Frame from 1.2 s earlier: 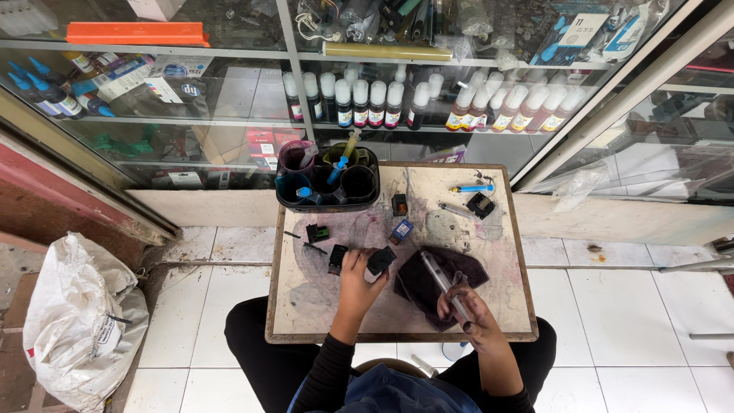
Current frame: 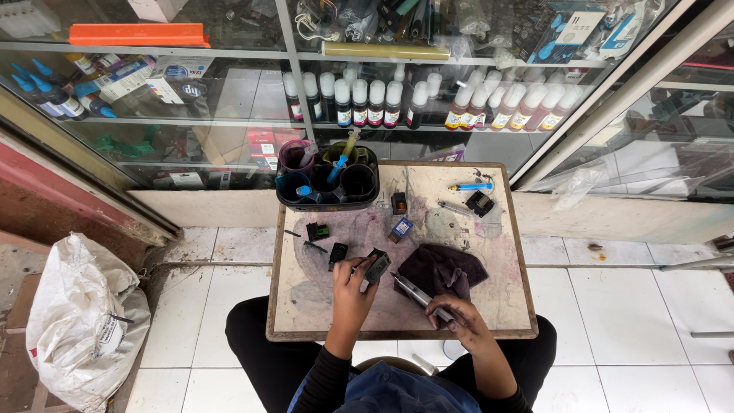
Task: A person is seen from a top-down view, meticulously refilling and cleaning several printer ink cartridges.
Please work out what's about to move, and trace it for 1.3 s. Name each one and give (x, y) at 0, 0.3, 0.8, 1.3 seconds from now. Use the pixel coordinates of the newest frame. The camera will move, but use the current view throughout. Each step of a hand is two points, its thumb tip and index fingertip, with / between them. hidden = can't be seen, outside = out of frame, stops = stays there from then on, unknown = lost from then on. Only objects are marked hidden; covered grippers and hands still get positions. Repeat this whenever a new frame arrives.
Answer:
black ink cartridge: (376, 266) (376, 266) (387, 271) (392, 273)
large clear syringe: (422, 298) (423, 299) (438, 299) (441, 300)
left hand: (374, 275)/(372, 258) (374, 275)/(372, 259) (385, 278)/(383, 265) (390, 281)/(388, 267)
right hand: (448, 322)/(429, 310) (474, 309)/(427, 313) (481, 289)/(445, 310) (489, 291)/(455, 316)

